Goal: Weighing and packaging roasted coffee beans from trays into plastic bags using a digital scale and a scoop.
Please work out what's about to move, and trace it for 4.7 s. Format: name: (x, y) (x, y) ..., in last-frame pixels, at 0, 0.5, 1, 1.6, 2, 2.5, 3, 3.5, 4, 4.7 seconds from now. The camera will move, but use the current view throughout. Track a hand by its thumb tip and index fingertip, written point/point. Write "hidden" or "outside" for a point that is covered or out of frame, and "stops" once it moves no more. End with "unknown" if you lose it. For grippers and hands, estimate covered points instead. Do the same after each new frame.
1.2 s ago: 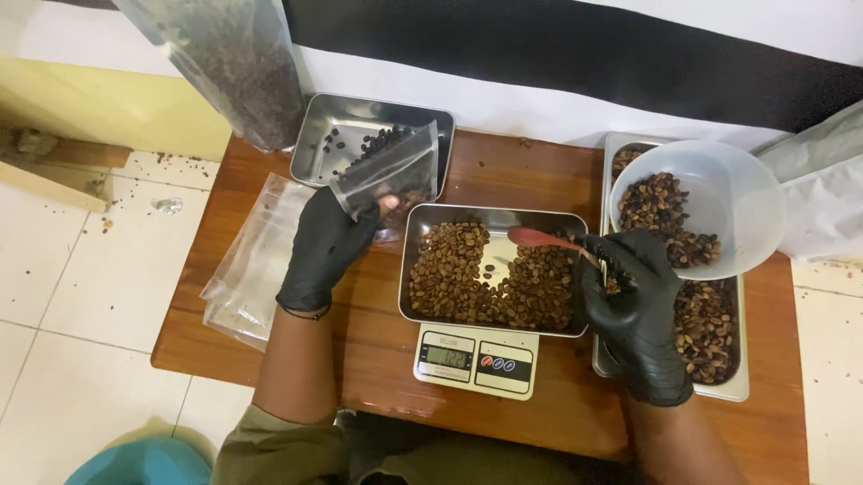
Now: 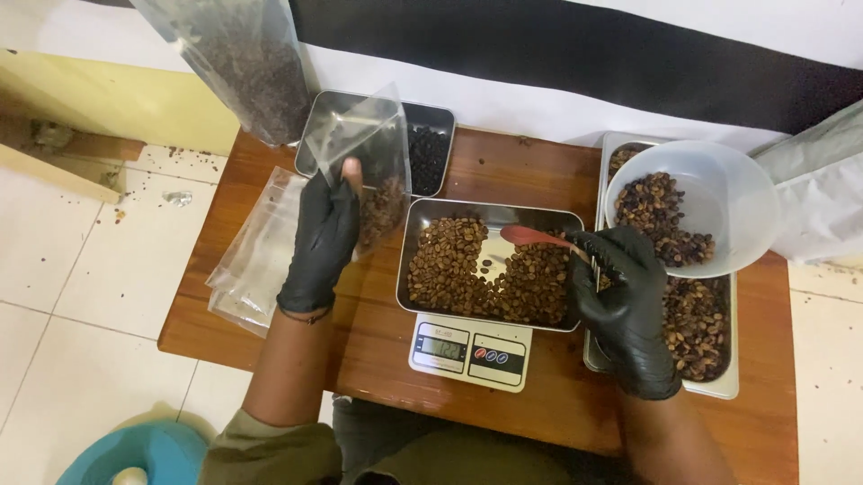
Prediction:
small clear plastic bag with coffee beans: (368, 168) (368, 212) (362, 243) (343, 248) (398, 173) (426, 208) (431, 231) (440, 242) stops
red plastic spoon: (539, 238) (541, 238) (540, 236) (537, 236) (522, 229) (501, 226) (513, 266) (493, 255) (496, 239) (529, 256)
left hand: (355, 148)/(386, 156) (374, 243)/(358, 169) (385, 288)/(378, 205) (371, 286)/(357, 202) (415, 238)/(407, 130) (440, 271)/(423, 164) (446, 290)/(440, 183) (448, 299)/(446, 191) (452, 283)/(444, 187) (447, 296)/(450, 192)
right hand: (573, 259)/(574, 232) (574, 254)/(577, 229) (584, 258)/(583, 232) (562, 265)/(560, 235) (555, 262)/(543, 237) (527, 243)/(524, 232) (533, 264)/(536, 261) (538, 266)/(527, 246) (536, 262)/(522, 245) (556, 252)/(551, 246)

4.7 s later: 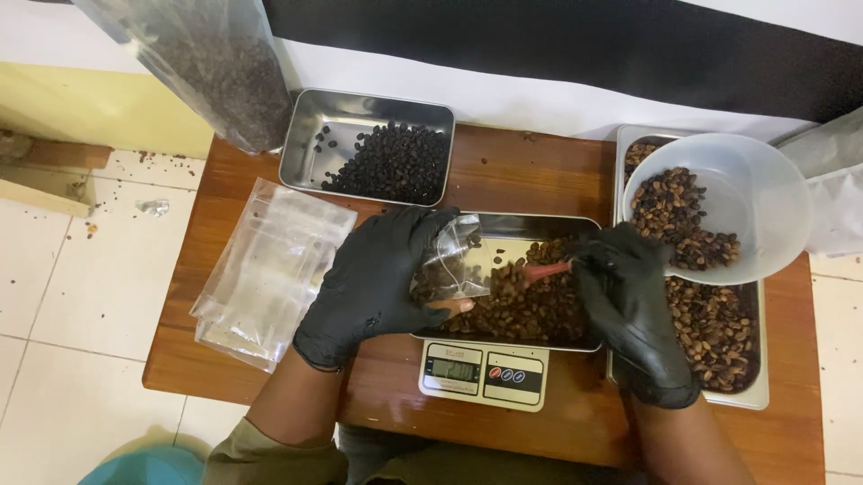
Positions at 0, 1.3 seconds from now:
red plastic spoon: (546, 271) (530, 306)
right hand: (575, 266)/(570, 259) (556, 292)/(549, 288)

